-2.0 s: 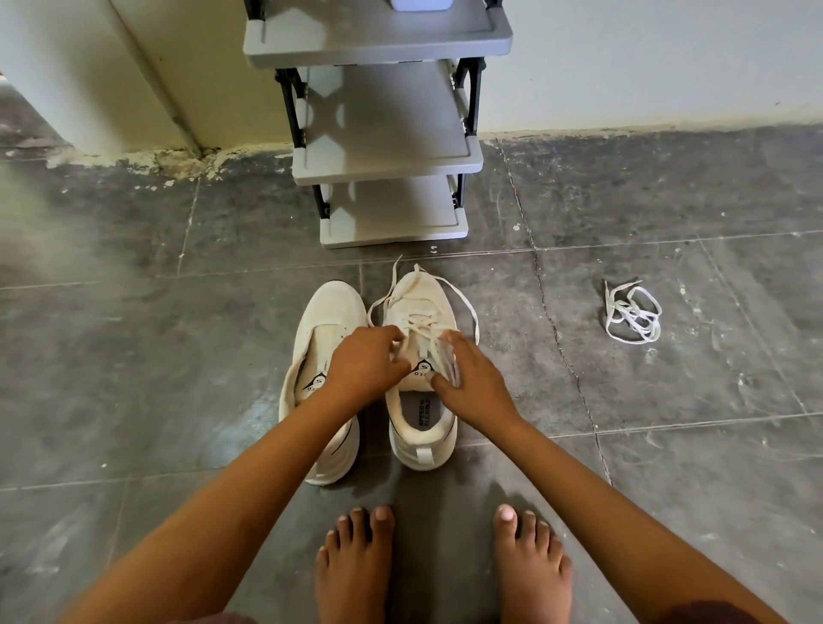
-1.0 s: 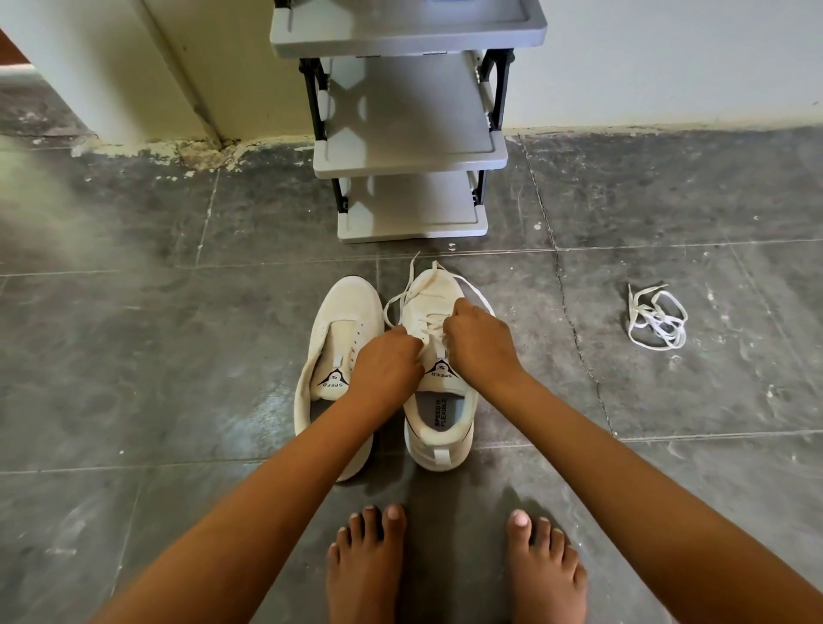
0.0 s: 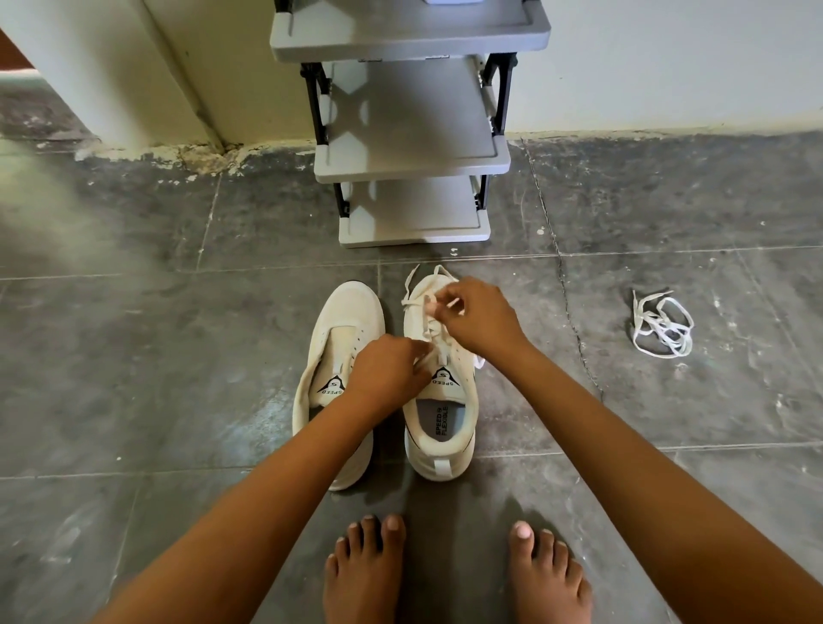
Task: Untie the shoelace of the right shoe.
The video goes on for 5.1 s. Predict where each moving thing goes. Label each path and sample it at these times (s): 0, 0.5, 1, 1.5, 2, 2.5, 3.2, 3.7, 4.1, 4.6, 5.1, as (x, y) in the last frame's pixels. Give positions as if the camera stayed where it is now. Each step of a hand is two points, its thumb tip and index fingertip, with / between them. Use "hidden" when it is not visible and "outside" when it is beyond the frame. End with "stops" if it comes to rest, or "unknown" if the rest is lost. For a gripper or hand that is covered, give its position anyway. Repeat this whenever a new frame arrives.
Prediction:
white shoelace: (432, 311) (430, 304) (442, 322) (439, 298) (430, 317) (455, 307) (441, 315) (441, 315) (439, 317) (438, 318) (440, 311)
left hand: (433, 354)/(429, 342) (430, 355)/(429, 340) (436, 352)/(432, 341) (432, 356)/(433, 342) (434, 354)/(432, 343) (433, 356)/(435, 335) (415, 348)/(422, 327) (403, 341)/(402, 336) (431, 364)/(420, 326) (424, 353)/(417, 346) (427, 353)/(422, 342)
right hand: (423, 302)/(428, 302) (420, 293)/(433, 304) (438, 349)/(445, 333) (431, 274)/(432, 276) (433, 316)/(434, 319) (474, 316)/(493, 281) (457, 347)/(455, 324) (475, 363)/(473, 325) (450, 341)/(452, 322) (444, 333)/(448, 330) (439, 305)/(444, 300)

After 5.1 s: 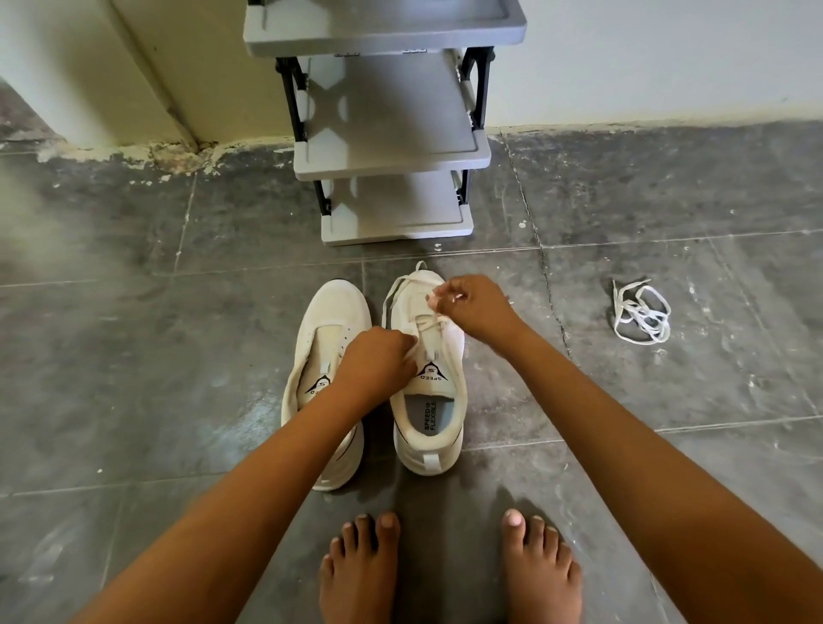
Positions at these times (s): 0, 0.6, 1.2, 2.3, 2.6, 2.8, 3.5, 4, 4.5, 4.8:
white shoelace: (426, 306) (424, 290) (411, 294) (424, 308) (411, 295) (421, 281) (432, 300) (448, 298) (438, 305) (445, 303)
left hand: (414, 349)/(409, 338) (421, 346)/(410, 342) (419, 346)/(407, 346) (425, 348)/(410, 343) (423, 350)/(410, 343) (420, 350)/(412, 337) (415, 344)/(420, 317) (442, 319)/(443, 318) (419, 317)/(417, 318) (435, 309)/(432, 304)
right hand: (424, 301)/(429, 295) (418, 265)/(420, 271) (405, 293)/(415, 297) (432, 337)/(434, 322) (399, 282)/(401, 291) (432, 267)/(433, 267) (421, 392)/(450, 332) (412, 379)/(441, 324) stops

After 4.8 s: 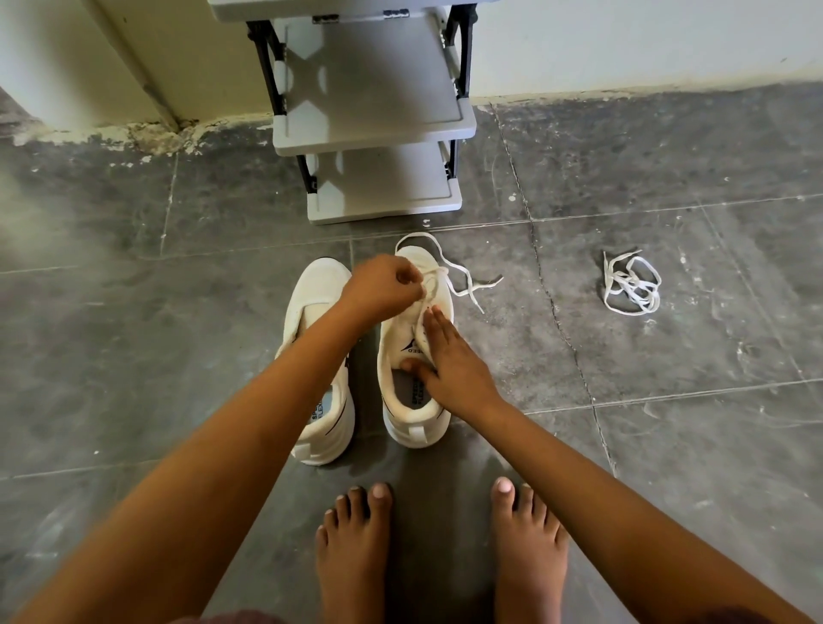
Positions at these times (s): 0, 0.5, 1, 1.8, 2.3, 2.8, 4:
white shoelace: (431, 277) (430, 263) (424, 280) (436, 274) (432, 287) (432, 242) (412, 280)
left hand: (421, 284)/(418, 279) (433, 239)/(425, 257) (408, 298)/(400, 299) (435, 277)/(435, 285) (400, 306)/(400, 299) (422, 220)/(419, 226) (382, 314)/(383, 315)
right hand: (402, 354)/(427, 304) (402, 354)/(425, 305) (403, 355)/(426, 305) (404, 355)/(425, 306) (402, 354)/(423, 304) (404, 355)/(424, 304) (411, 292)/(410, 292)

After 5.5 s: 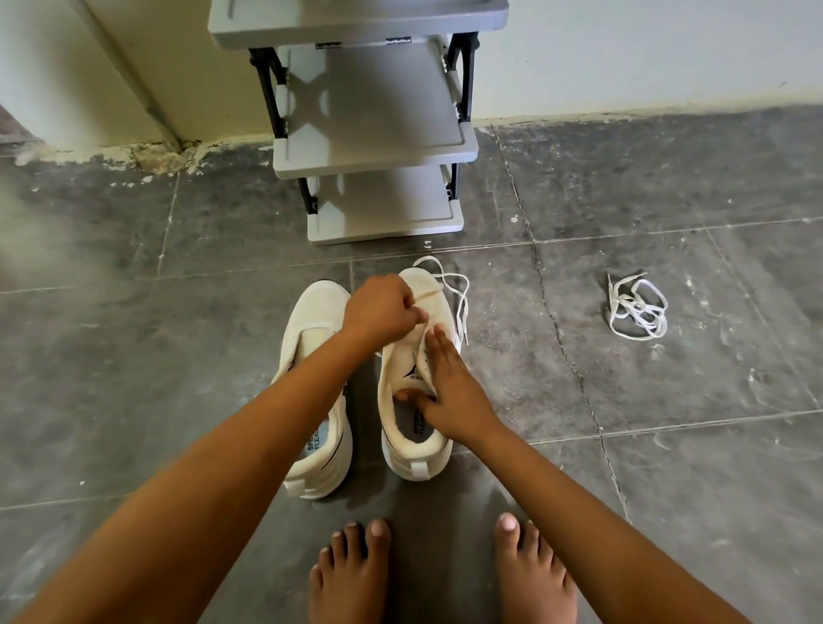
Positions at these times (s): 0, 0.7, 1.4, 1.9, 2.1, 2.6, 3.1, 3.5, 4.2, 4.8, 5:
white shoelace: (433, 293) (436, 295) (435, 301) (427, 299) (432, 305) (425, 272) (431, 296) (429, 297) (432, 298) (430, 300) (446, 301)
left hand: (426, 308)/(412, 317) (404, 317)/(401, 317) (402, 312)/(402, 313) (391, 297)/(395, 286) (405, 320)/(406, 314) (416, 257)/(416, 265) (412, 314)/(406, 317) (408, 328)/(409, 313) (419, 313)/(412, 300) (415, 308)/(405, 313) (448, 311)/(443, 323)

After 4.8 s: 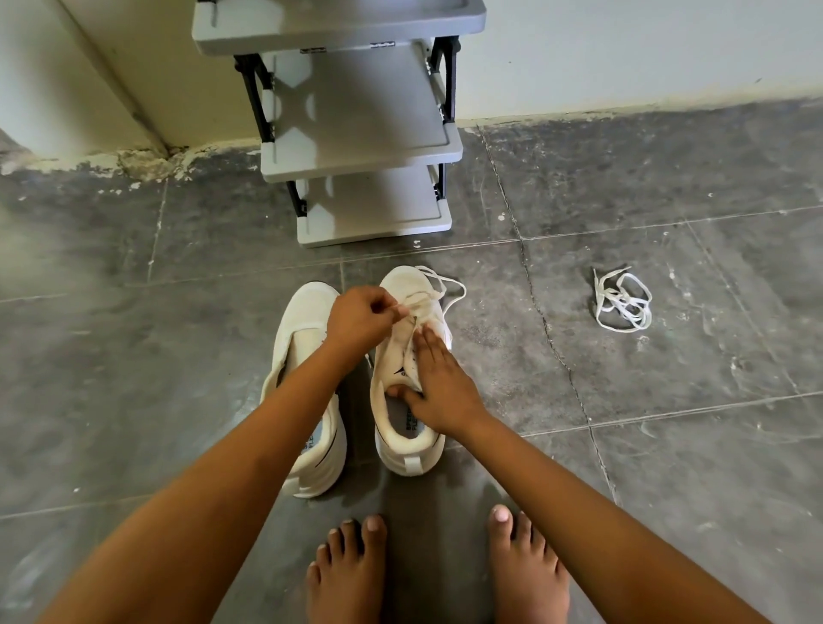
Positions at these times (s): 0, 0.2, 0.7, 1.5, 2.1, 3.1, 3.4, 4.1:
white shoelace: (419, 299) (435, 299) (433, 295) (439, 277) (453, 309) (430, 291) (433, 303) (433, 305)
left hand: (405, 306)/(395, 312) (437, 308)/(433, 320) (405, 343)/(385, 324) (385, 342)/(385, 344) (385, 342)/(385, 339) (385, 341)/(383, 348) stops
right hand: (388, 383)/(418, 324) (383, 381)/(411, 323) (435, 328)/(439, 308) (452, 194)/(457, 198) (483, 337)/(485, 316) (435, 271)/(434, 281) (430, 220)/(442, 229) (443, 315)/(442, 313)

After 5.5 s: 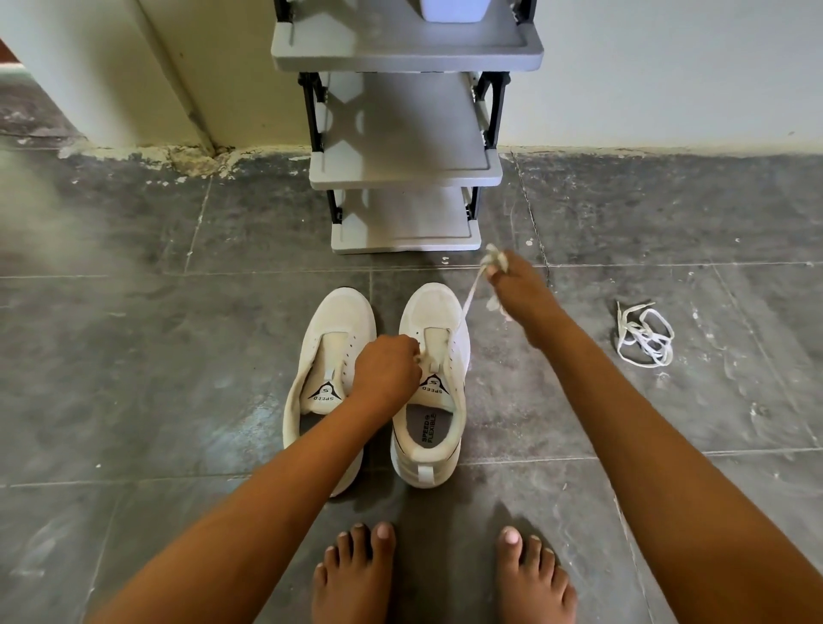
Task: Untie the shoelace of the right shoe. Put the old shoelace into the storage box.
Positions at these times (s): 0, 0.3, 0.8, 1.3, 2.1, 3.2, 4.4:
white shoelace: (492, 268) (471, 289) (468, 324) (477, 326) (505, 330) (731, 324) (760, 319)
left hand: (411, 354)/(410, 357) (411, 356)/(409, 357) (412, 354)/(410, 357) (400, 349)/(393, 360) (400, 352)/(396, 362) (602, 320)/(604, 314) (413, 106)/(421, 93)
right hand: (489, 265)/(477, 268) (460, 287)/(454, 296) (467, 331)/(470, 332) (471, 324)/(462, 336) (495, 328)/(487, 330) (689, 322)/(683, 320) (523, 128)/(515, 96)

